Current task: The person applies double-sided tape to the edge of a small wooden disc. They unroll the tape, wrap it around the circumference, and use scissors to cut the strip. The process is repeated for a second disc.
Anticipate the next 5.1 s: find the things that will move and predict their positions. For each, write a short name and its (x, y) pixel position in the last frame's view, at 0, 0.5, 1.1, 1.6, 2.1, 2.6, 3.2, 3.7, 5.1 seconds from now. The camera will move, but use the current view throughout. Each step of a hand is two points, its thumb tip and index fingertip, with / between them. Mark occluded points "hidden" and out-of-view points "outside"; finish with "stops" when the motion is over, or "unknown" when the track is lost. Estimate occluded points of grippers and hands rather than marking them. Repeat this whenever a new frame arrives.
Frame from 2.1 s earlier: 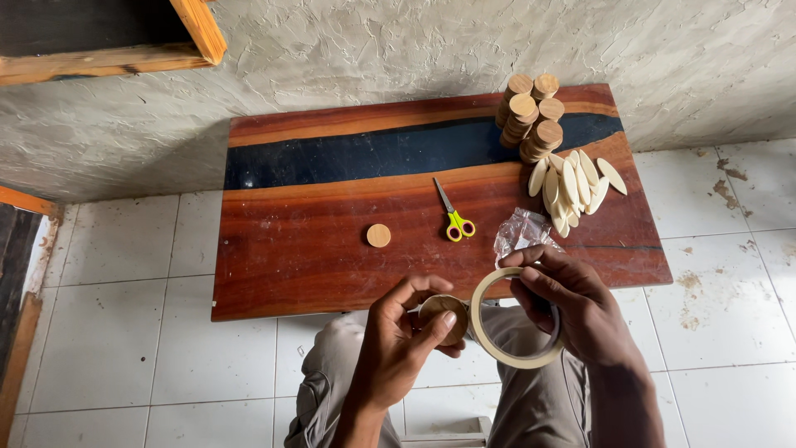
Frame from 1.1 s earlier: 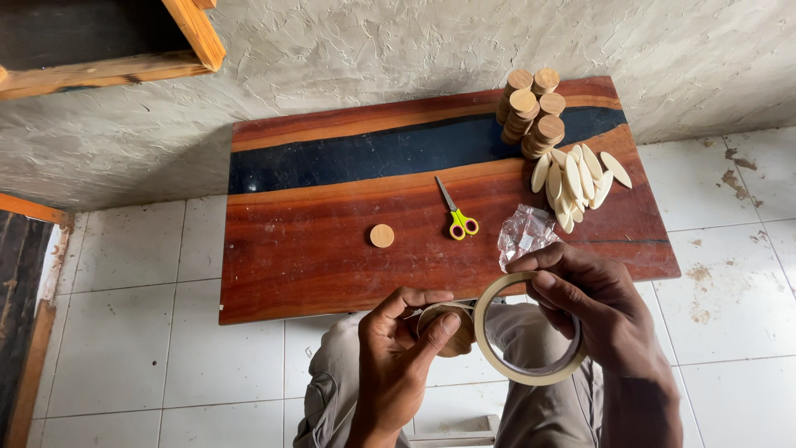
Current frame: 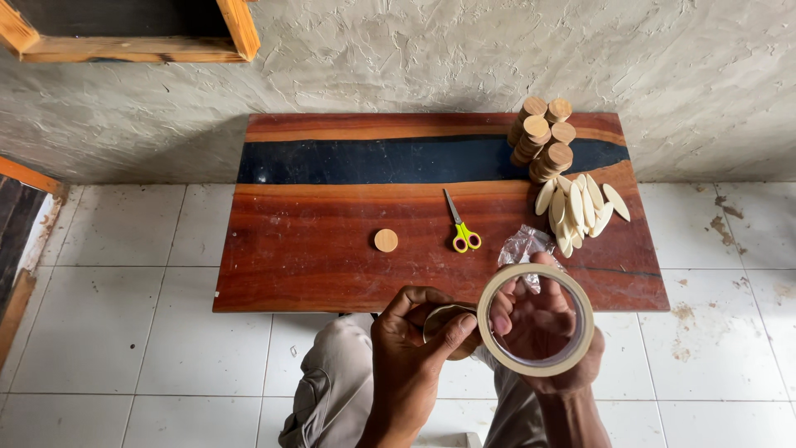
roll of double-sided tape: (535, 320) (541, 342) (547, 357) (549, 351) (568, 333) (565, 330) (566, 346) (563, 348) (577, 349)
small wooden disc: (451, 331) (453, 330) (457, 335) (461, 330) (484, 320) (486, 323) (484, 323) (480, 323) (489, 338)
left hand: (472, 319)/(451, 309) (473, 322)/(457, 306) (476, 326)/(462, 303) (475, 319)/(473, 293) (486, 354)/(484, 284) (496, 358)/(477, 294) (498, 359)/(471, 298) (503, 357)/(475, 288) (523, 372)/(485, 308)
right hand: (552, 299)/(523, 253) (516, 302)/(514, 298) (503, 321)/(511, 311) (508, 320)/(514, 308) (519, 307)/(523, 296) (523, 294)/(525, 282) (532, 306)/(529, 294) (531, 311)/(529, 299) (542, 304)/(530, 291)

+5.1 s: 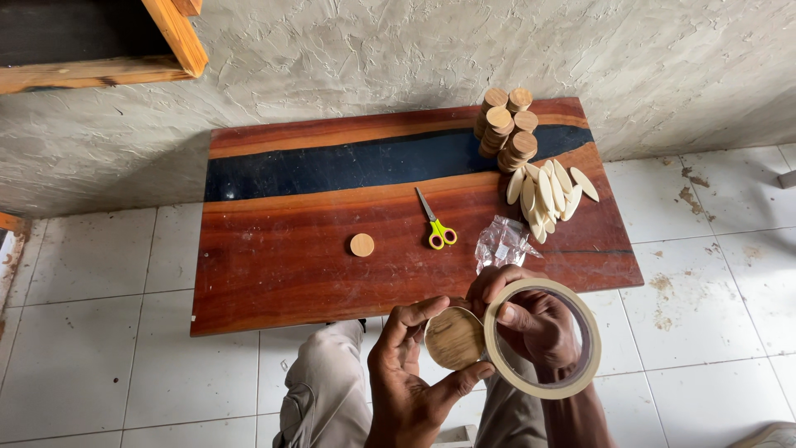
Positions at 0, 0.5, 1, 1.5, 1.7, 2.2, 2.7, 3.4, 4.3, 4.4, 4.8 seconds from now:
roll of double-sided tape: (542, 339) (542, 315) (543, 309) (527, 304) (518, 292) (482, 262) (485, 261) (487, 265) (495, 273) (487, 269) (497, 260)
small wooden disc: (455, 337) (463, 334) (471, 332) (458, 339) (448, 332) (429, 319) (430, 324) (432, 327) (429, 325) (430, 325) (443, 324)
left hand: (490, 368)/(449, 308) (492, 372)/(459, 297) (479, 364)/(465, 296) (474, 374)/(442, 319) (466, 366)/(430, 313) (453, 348)/(402, 311) (458, 349)/(407, 314) (468, 347)/(401, 326) (471, 339)/(416, 292) (470, 335)/(411, 299) (464, 353)/(437, 284)
right hand: (505, 298)/(494, 286) (497, 288)/(485, 270) (490, 281)/(477, 258) (486, 297)/(472, 269) (478, 309)/(465, 277) (469, 315)/(458, 278) (476, 318)/(463, 289) (488, 324)/(468, 296) (476, 336)/(476, 303) (465, 330)/(469, 303) (468, 315)/(476, 297)

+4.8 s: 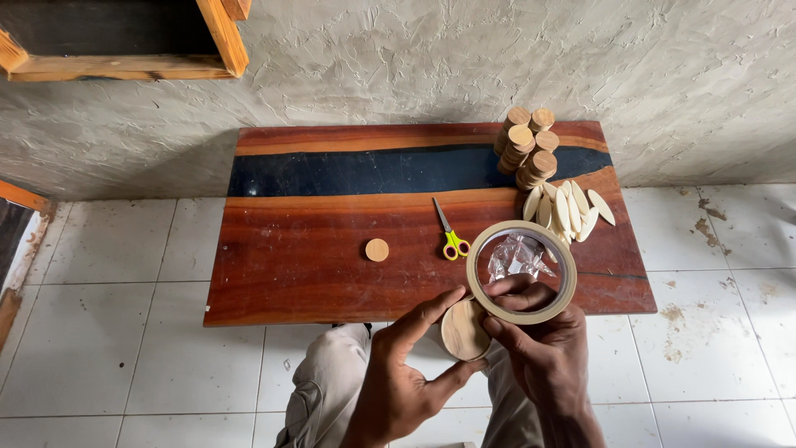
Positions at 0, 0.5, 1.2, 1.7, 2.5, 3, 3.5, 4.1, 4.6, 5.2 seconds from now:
roll of double-sided tape: (521, 273) (526, 279) (530, 285) (526, 292) (528, 299) (530, 296) (538, 286) (527, 287) (521, 290) (519, 299)
small wooden disc: (466, 330) (464, 336) (462, 337) (456, 346) (451, 347) (454, 344) (471, 338) (459, 339) (448, 334) (450, 350)
left hand: (485, 360)/(463, 290) (486, 370)/(460, 299) (483, 364)/(445, 304) (486, 369)/(435, 321) (489, 365)/(425, 331) (492, 358)/(440, 305) (488, 370)/(463, 299) (480, 370)/(456, 311) (474, 363)/(436, 310) (476, 363)/(430, 336)
right hand: (489, 324)/(498, 307) (507, 340)/(511, 319) (515, 346)/(512, 330) (517, 359)/(518, 340) (528, 372)/(527, 348) (500, 361)/(525, 342) (510, 344)/(532, 336) (509, 345)/(525, 339) (504, 350)/(525, 344) (519, 367)/(524, 347)

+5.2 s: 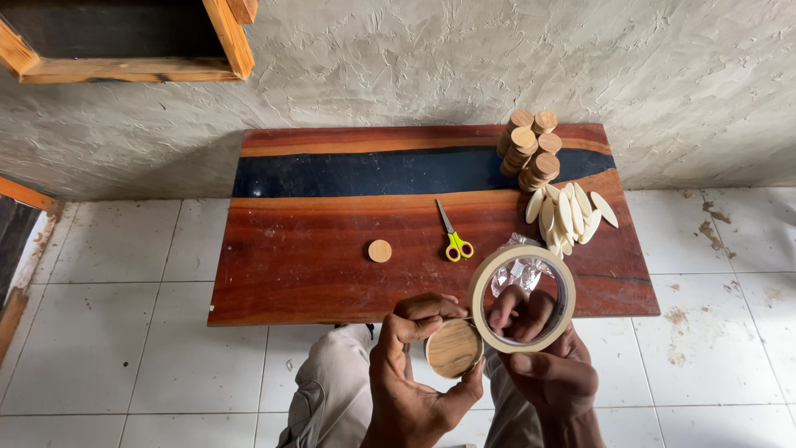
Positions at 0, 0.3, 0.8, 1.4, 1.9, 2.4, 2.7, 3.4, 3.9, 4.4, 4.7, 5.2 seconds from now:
roll of double-sided tape: (522, 299) (523, 300) (518, 301) (511, 299) (500, 296) (488, 279) (459, 283) (481, 332) (493, 349) (507, 348) (508, 347) (492, 348)
small wooden disc: (454, 348) (457, 352) (456, 353) (454, 359) (453, 360) (449, 343) (444, 337) (423, 331) (435, 341) (443, 344) (442, 341) (421, 318)
left hand: (479, 362)/(434, 335) (482, 359)/(440, 340) (485, 358)/(456, 325) (495, 362)/(447, 331) (500, 356)/(451, 326) (489, 338)/(443, 317) (479, 334)/(436, 309) (461, 361)/(420, 287) (466, 377)/(450, 302) (454, 382)/(458, 324) (454, 377)/(452, 316) (413, 328)/(437, 293)
right hand: (522, 366)/(527, 346) (533, 368)/(528, 343) (537, 358)/(531, 342) (535, 324)/(523, 314) (529, 311)/(509, 276) (500, 324)/(490, 285) (457, 329)/(478, 306) (510, 296)/(477, 290) (478, 316)/(469, 310) (494, 310)/(481, 309) (496, 308)/(482, 307) (495, 316)/(468, 302)

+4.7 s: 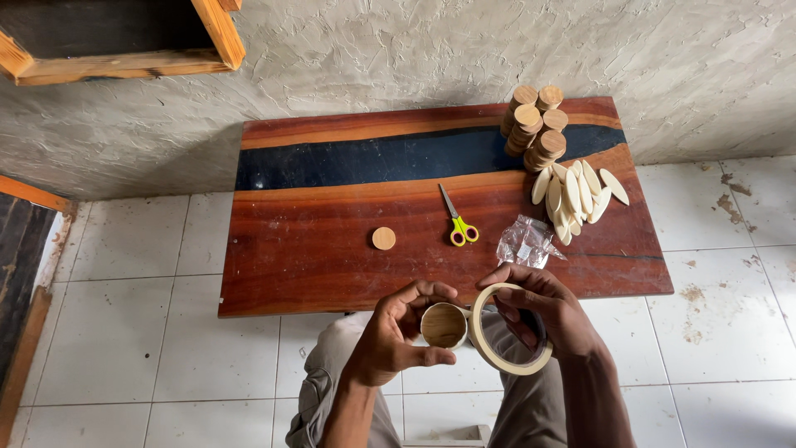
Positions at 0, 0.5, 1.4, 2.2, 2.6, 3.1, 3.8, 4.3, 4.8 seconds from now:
roll of double-sided tape: (511, 329) (495, 330) (483, 260) (466, 250) (476, 250) (476, 255) (468, 256) (464, 243) (466, 241)
small wooden disc: (443, 325) (421, 303) (420, 287) (418, 285) (425, 285) (424, 288) (434, 290) stops
left hand: (455, 361)/(453, 300) (412, 313)/(437, 277) (402, 271)/(433, 286) (437, 286)/(417, 267) (451, 294)/(427, 271) (448, 294)/(431, 272) (448, 287)/(453, 280) (439, 284)/(434, 272) (453, 291)/(442, 272)
right hand: (498, 290)/(485, 289) (498, 298)/(470, 285) (494, 290)/(483, 286) (481, 278)/(471, 280) (491, 279)/(479, 278) (479, 284)/(470, 286) (451, 271)/(451, 270) (448, 274)/(448, 263) (452, 271)/(451, 260)

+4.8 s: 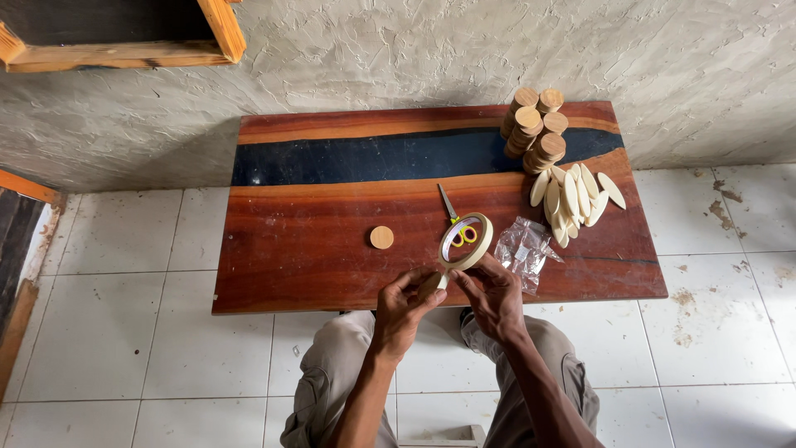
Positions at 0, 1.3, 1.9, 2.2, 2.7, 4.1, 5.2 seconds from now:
roll of double-sided tape: (465, 243) (444, 262) (424, 247) (413, 220) (400, 199) (412, 191) (434, 208)
small wooden disc: (430, 285) (441, 303) (434, 283) (426, 252) (411, 231) (408, 227) (425, 243)
yellow-handled scissors: (456, 220) (456, 220) (456, 220) (446, 209) (438, 204) (448, 207) (458, 220)
left hand: (451, 292)/(440, 273) (454, 322)/(449, 280) (447, 301)/(431, 268) (439, 265)/(418, 234) (425, 247)/(405, 212) (417, 248)/(413, 214) (427, 264)/(431, 231)
right hand: (450, 272)/(450, 261) (442, 289)/(445, 281) (467, 236)/(471, 219) (452, 236)/(459, 230) (451, 236)/(453, 226) (498, 253)/(470, 237) (491, 264)/(470, 248)

